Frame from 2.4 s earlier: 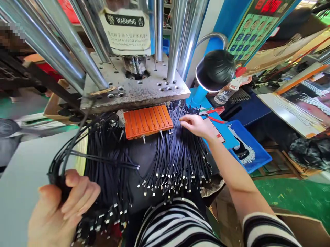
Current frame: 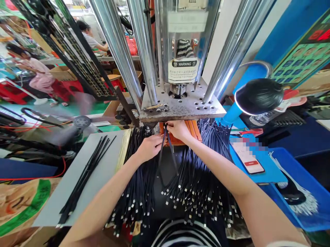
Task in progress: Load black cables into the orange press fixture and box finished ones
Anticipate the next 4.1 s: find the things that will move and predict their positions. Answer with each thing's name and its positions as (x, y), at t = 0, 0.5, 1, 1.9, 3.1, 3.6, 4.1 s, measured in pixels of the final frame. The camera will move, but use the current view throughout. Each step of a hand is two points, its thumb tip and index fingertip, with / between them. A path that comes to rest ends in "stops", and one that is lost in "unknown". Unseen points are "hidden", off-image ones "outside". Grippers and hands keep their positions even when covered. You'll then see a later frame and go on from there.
pair of black cables: (168, 148) (172, 129) (166, 133) stops
pair of black cables: hidden hidden hidden hidden (181, 141) (177, 133) (174, 137)
left hand: (164, 144)/(169, 142) (168, 137)/(170, 127) unknown
right hand: (166, 126)/(166, 131) (169, 123)/(167, 122) (182, 127)/(182, 126) (195, 145)/(194, 148) (175, 123)/(176, 129) (177, 123)/(176, 123) (173, 131)/(174, 133)

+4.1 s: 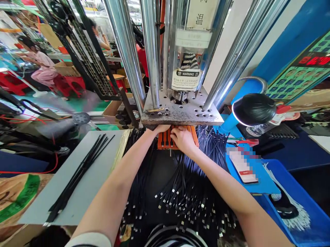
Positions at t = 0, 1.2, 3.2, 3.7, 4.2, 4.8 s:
pair of black cables: hidden (160, 159) (184, 149) (183, 139) stops
left hand: (175, 121)/(173, 117) (144, 128)/(140, 134) (180, 157)/(185, 147) (185, 127)/(184, 125) (162, 127)/(162, 126) (153, 137)/(149, 144)
right hand: (172, 135)/(173, 136) (171, 171)/(172, 177) (180, 128)/(178, 127) (185, 128)/(184, 130) (202, 138)/(205, 139) (206, 142)/(208, 147)

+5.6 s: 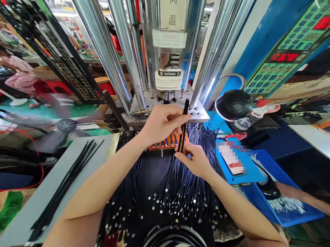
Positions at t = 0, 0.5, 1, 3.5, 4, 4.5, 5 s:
pair of black cables: (183, 134) (187, 144) (185, 133) (181, 142) stops
left hand: (194, 118)/(183, 128) (183, 142)/(184, 140) (185, 137)/(183, 128) unknown
right hand: (176, 152)/(182, 157) (179, 126)/(183, 131) (185, 127)/(185, 126) unknown

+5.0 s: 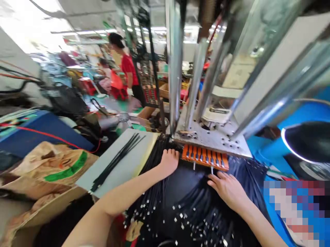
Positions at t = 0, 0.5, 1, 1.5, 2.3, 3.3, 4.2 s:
pair of black cables: hidden hidden hidden (192, 151) (174, 161) (157, 157) (152, 153)
left hand: (176, 156)/(175, 155) (163, 150)/(165, 144) (167, 138)/(169, 142) (198, 147)/(196, 150) (169, 143)/(165, 147) (145, 144)/(140, 140) (189, 164)/(190, 165)
right hand: (207, 179)/(209, 178) (222, 178)/(227, 173) unknown

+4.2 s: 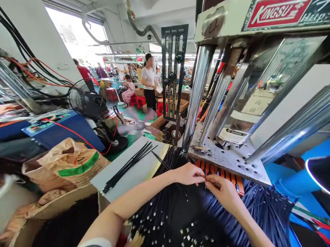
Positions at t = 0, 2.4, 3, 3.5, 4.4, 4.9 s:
pair of black cables: (166, 166) (166, 166) (166, 166) (166, 166) (170, 167) (174, 179)
bundle of black cables: hidden (237, 183) (203, 175) (198, 190) (143, 144) (153, 151)
right hand: (207, 183)/(204, 184) (253, 176)/(252, 177) outside (240, 168)/(239, 169) (180, 179)/(178, 177) (182, 181)/(183, 185)

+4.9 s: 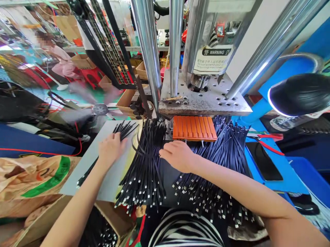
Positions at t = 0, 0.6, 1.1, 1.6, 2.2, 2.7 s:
pair of black cables: (152, 154) (179, 132) (183, 125) (181, 123) stops
bundle of black cables: (118, 136) (139, 126) stops
left hand: (129, 140)/(123, 137) (179, 136)/(183, 137) (182, 125)/(183, 119) unknown
right hand: (161, 153)/(163, 154) (180, 121)/(181, 126) (185, 118)/(182, 119) (198, 123)/(197, 120) (221, 130)/(220, 134) (262, 156)/(263, 155)

